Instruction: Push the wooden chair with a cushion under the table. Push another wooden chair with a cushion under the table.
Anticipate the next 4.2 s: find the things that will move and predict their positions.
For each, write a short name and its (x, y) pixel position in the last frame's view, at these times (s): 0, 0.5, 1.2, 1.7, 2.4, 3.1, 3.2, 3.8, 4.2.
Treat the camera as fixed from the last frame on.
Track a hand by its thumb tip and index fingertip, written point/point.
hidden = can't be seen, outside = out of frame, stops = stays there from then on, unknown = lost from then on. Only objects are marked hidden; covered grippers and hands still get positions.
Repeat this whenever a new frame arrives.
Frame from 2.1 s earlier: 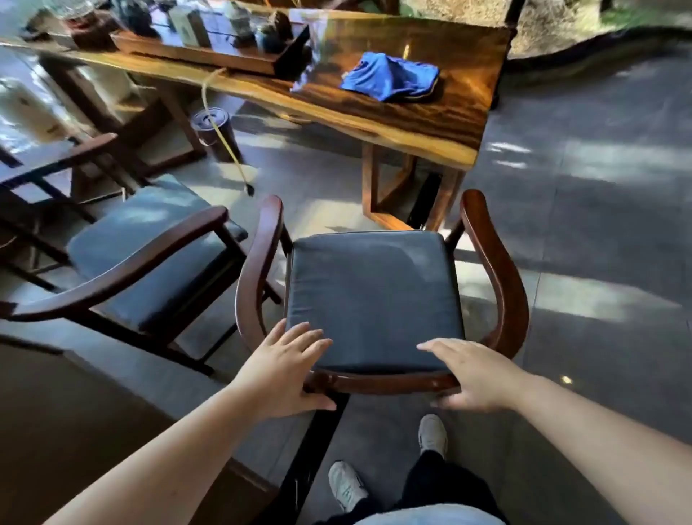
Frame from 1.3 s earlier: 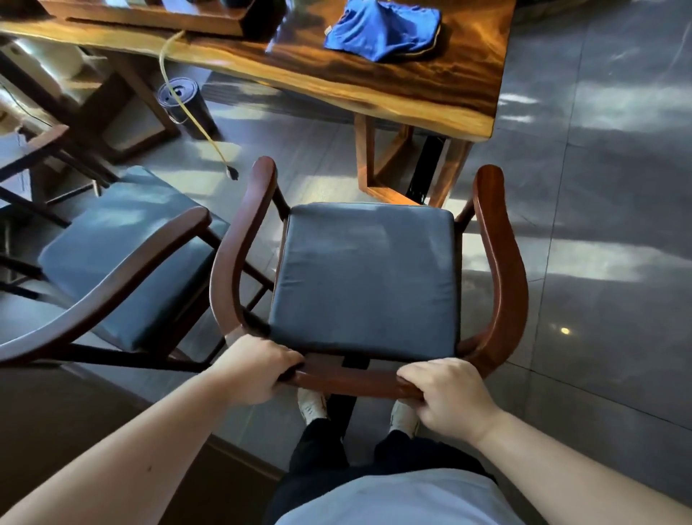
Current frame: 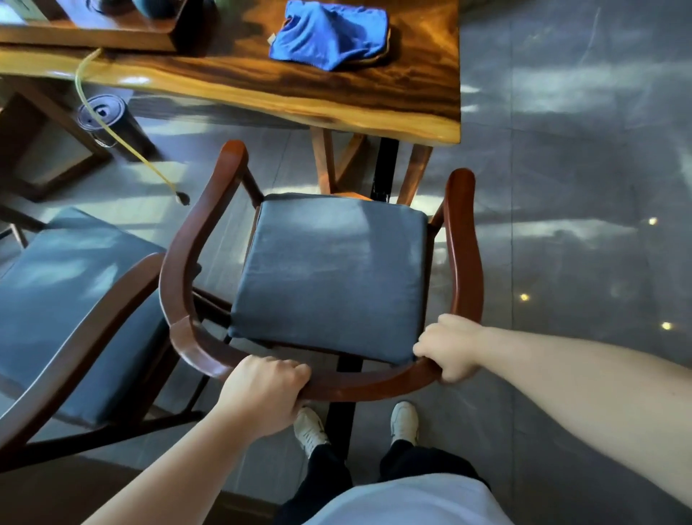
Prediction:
wooden armchair with blue cushion: (331, 277) (353, 253) (352, 253) (328, 229) (267, 225) stops
wooden armchair with blue cushion: (76, 314) (76, 314) (76, 314) (76, 314) (76, 314) (76, 314) (76, 314) (93, 309) (102, 288)
left hand: (307, 397)/(295, 386) (371, 364)/(358, 351) (312, 345)/(306, 328) (243, 287)/(241, 272) (174, 307)/(167, 258) (14, 403)/outside outside outside (19, 423)/(12, 411)
right hand: (445, 376)/(434, 361) (488, 308)/(479, 304) (424, 344)/(413, 327) (334, 305)/(339, 292) (238, 309)/(226, 261) (86, 336)/(34, 314) (83, 348)/(27, 329) (85, 376)/(68, 366) (122, 314)/(104, 310)

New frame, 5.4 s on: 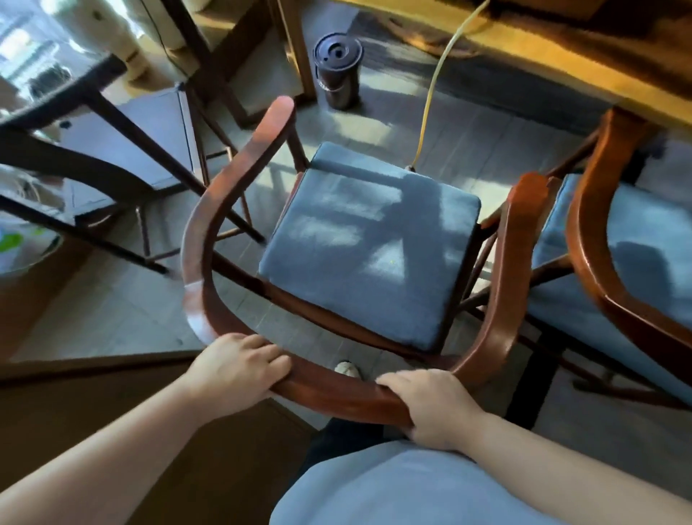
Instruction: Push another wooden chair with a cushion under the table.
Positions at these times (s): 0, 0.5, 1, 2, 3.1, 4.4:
wooden armchair with blue cushion: (370, 247) (370, 226) (368, 215) (353, 202) (394, 147) (405, 140)
left hand: (282, 391)/(284, 368) (255, 327)/(252, 307) (237, 303)/(242, 284) (215, 261)/(220, 256) (291, 176)/(301, 161) (333, 193)/(341, 178)
right hand: (397, 417)/(374, 380) (363, 366)/(351, 337) (336, 354)/(330, 324) (293, 326)/(305, 313) (366, 228)/(381, 214) (390, 223)/(408, 214)

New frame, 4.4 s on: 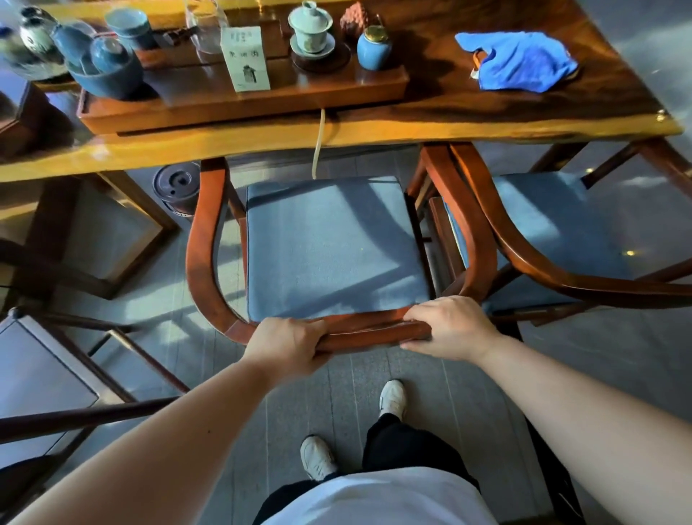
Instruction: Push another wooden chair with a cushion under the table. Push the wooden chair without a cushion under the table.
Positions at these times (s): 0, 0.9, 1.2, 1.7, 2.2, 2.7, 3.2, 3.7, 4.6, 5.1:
wooden armchair with blue cushion: (335, 249) (336, 260) (322, 265) (42, 316) stops
wooden chair without a cushion: (43, 390) (43, 390) (43, 390) (43, 390) (43, 390) (43, 390) outside (32, 417) (35, 415) (70, 375)
left hand: (331, 352)/(329, 332) (328, 350)/(319, 339) (327, 350)/(317, 340) (224, 396)/(202, 348) outside outside outside outside outside outside
right hand: (400, 344)/(404, 323) (400, 345)/(414, 329) (400, 347)/(412, 334) (281, 376)/(259, 327) (41, 483)/outside outside outside outside outside outside

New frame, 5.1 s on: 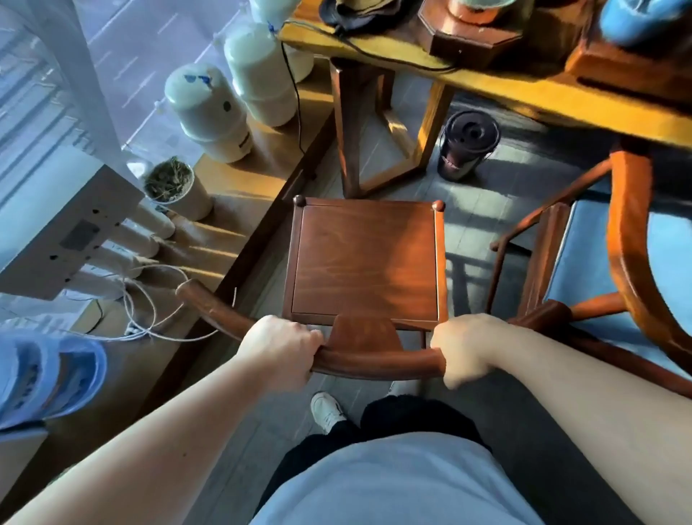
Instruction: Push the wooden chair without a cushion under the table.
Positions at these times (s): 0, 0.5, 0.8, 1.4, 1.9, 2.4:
wooden chair without a cushion: (365, 262) (400, 250) (399, 252) (427, 241) (446, 228) (446, 224)
left hand: (302, 360)/(307, 350) (345, 325)/(360, 304) (340, 318)/(344, 312) (360, 253)/(367, 251) (408, 252)/(414, 246) (403, 246)/(410, 241)
right hand: (448, 384)/(454, 371) (477, 363)/(471, 338) (473, 352)/(470, 342) (450, 323)/(466, 314) (513, 301)/(531, 295) (512, 298)/(530, 290)

